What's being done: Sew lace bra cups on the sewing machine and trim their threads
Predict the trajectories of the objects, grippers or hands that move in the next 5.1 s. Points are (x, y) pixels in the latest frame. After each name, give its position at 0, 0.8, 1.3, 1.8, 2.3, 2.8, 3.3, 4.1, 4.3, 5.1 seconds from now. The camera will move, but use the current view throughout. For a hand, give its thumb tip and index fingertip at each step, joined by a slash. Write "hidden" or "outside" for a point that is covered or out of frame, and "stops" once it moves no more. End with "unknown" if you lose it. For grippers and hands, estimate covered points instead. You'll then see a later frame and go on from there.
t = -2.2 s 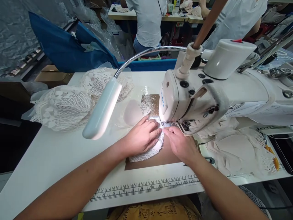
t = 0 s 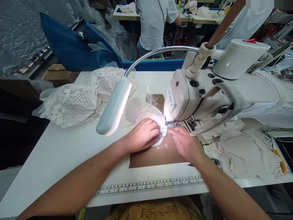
pale pink lace bra cup: (154, 122) (153, 122) (153, 120) (152, 118) (151, 117) (152, 116) (151, 114) (145, 110) (151, 125) (148, 124)
left hand: (160, 138)/(156, 138) (158, 141)/(166, 136) (159, 139)/(166, 130) (159, 142)/(165, 138) (160, 143)/(164, 141) (161, 138)/(168, 132) (161, 134)/(168, 130) (160, 132)/(162, 123) (160, 143)/(156, 130) (161, 149)/(163, 142)
right hand: (177, 136)/(168, 132) (178, 140)/(166, 136) (178, 136)/(166, 128) (178, 142)/(165, 139) (179, 143)/(166, 140) (177, 144)/(166, 141) (178, 139)/(166, 134) (178, 138)/(167, 130) (179, 136)/(171, 130) (175, 143)/(168, 142)

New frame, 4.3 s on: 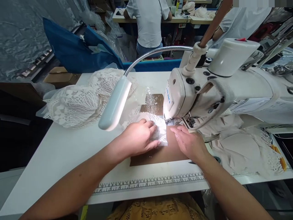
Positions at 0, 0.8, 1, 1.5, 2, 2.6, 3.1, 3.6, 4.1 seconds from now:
pale pink lace bra cup: (151, 124) (148, 123) (146, 122) (145, 121) (145, 120) (142, 117) (140, 113) (142, 112) (144, 138)
black thread snips: (216, 160) (216, 160) (216, 160) (216, 160) (216, 160) (216, 160) (216, 160) (216, 160) (195, 163)
left hand: (160, 141)/(156, 129) (161, 147)/(163, 141) (161, 139)/(158, 143) (163, 141)/(166, 136) (164, 141)/(167, 130) (157, 135)/(164, 130) (155, 127)/(162, 122) (156, 126)/(158, 117) (152, 164)/(161, 154)
right hand: (179, 134)/(171, 128) (175, 141)/(168, 140) (174, 140)/(167, 136) (168, 140)/(167, 144) (170, 140)/(167, 142) (171, 139)/(166, 136) (169, 136)/(164, 126) (180, 142)/(174, 135) (207, 165)/(194, 156)

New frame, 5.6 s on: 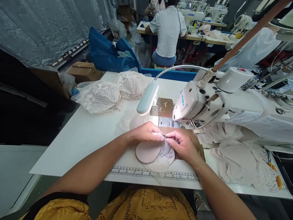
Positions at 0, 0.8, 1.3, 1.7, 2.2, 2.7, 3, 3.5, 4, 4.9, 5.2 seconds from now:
pale pink lace bra cup: (154, 154) (156, 158) (161, 157) (157, 157) (156, 161) (155, 159) (156, 158) (157, 160) (157, 161) (173, 169) (173, 169)
pale pink lace bra cup: (135, 122) (135, 122) (135, 122) (135, 122) (135, 122) (135, 122) (135, 122) (135, 122) (153, 120) (137, 154) (138, 156)
black thread snips: (173, 139) (171, 140) (177, 142) (176, 147) (175, 145) (175, 141) (173, 143) (169, 142) (173, 146) (166, 138) (166, 137)
left hand: (165, 140)/(161, 143) (160, 146)/(166, 142) (143, 148)/(140, 149) (157, 147)/(156, 140) (164, 147)/(164, 138) (164, 142)/(163, 145) (164, 142)/(165, 143) (165, 143)/(161, 148) (154, 128)/(154, 124) (151, 135)/(157, 128) (159, 141)/(158, 142)
right hand: (167, 139)/(164, 137) (164, 141)/(163, 138) (172, 145)/(173, 146) (171, 152)/(173, 153) (171, 151)/(170, 149) (172, 141)/(168, 139) (167, 144)/(164, 140) (165, 143)/(163, 142) (168, 146)/(164, 135) (158, 137)/(159, 141) (160, 139)/(159, 136)

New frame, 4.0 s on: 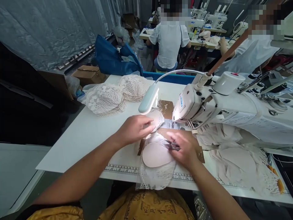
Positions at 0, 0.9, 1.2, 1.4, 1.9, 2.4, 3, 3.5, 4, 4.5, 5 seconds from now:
pale pink lace bra cup: (157, 159) (172, 167) stops
pale pink lace bra cup: (153, 119) (143, 148) (143, 153) (143, 153) (145, 154) (147, 154) (146, 149) (146, 147) (147, 151) stops
black thread snips: (173, 145) (166, 137) (167, 136) (168, 135) (167, 139) (166, 137) (166, 136) (168, 136) (166, 137) stops
left hand: (154, 127)/(154, 125) (152, 134)/(157, 128) (159, 140)/(158, 141) (159, 141)/(159, 144) (162, 140)/(158, 144) (156, 145)/(159, 142) (156, 140)/(156, 136) (158, 133)/(157, 137) (161, 139)/(158, 143) (152, 139)/(150, 140) (157, 138)/(158, 139)
right hand: (168, 146)/(164, 135) (158, 137)/(159, 141) (160, 138)/(159, 136) (166, 134)/(162, 132) (161, 139)/(160, 140) (160, 138)/(160, 138) (158, 138)/(160, 140) (164, 137)/(163, 134) (160, 136)/(161, 137) (159, 139)/(163, 141) (159, 140)/(162, 142)

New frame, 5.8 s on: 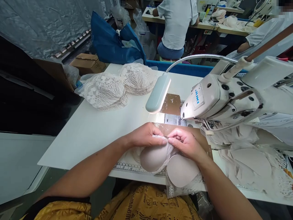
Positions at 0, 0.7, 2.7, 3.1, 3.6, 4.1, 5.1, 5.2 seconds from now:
pale pink lace bra cup: (182, 173) (182, 173) (138, 134) (132, 68) (137, 72) stops
pale pink lace bra cup: (153, 156) (153, 152) (127, 128) (111, 77) (106, 87) stops
black thread snips: (176, 139) (193, 144) (148, 117) (131, 79) (154, 134) (209, 190) (210, 174) (210, 173)
pale pink cup piece with lace and mesh: hidden (252, 162) (252, 162) (252, 162) (252, 162) (252, 162) outside outside
left hand: (167, 143)/(155, 145) (157, 118)/(162, 130) (99, 133)/(100, 136) (96, 84)/(95, 80) (107, 91)/(104, 79) (233, 163)/(260, 169) outside outside
right hand: (168, 139)/(167, 140) (181, 146)/(182, 139) (140, 118)/(141, 112) (132, 80)/(128, 73) (160, 136)/(152, 132) (211, 185)/(208, 180) unknown

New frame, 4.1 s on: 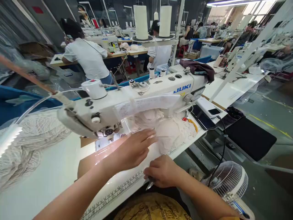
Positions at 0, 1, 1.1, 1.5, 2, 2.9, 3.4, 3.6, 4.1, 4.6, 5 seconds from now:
black thread snips: (150, 183) (150, 167) (150, 166) (150, 161) (157, 161) stops
pale pink cup piece with lace and mesh: (170, 133) (188, 134) (165, 176) (102, 197) (75, 219) (67, 188) outside outside stops
pale pink cup piece with lace and mesh: hidden (195, 138) (171, 177) (100, 214) outside outside (95, 219) outside outside outside outside
left hand: (146, 148)/(159, 140) (164, 127)/(170, 123) (147, 146)/(152, 142) (95, 176)/(97, 181) (33, 201)/(60, 197) (52, 216)/(64, 196) outside/(30, 213) outside outside/(76, 219) outside/(80, 213) outside

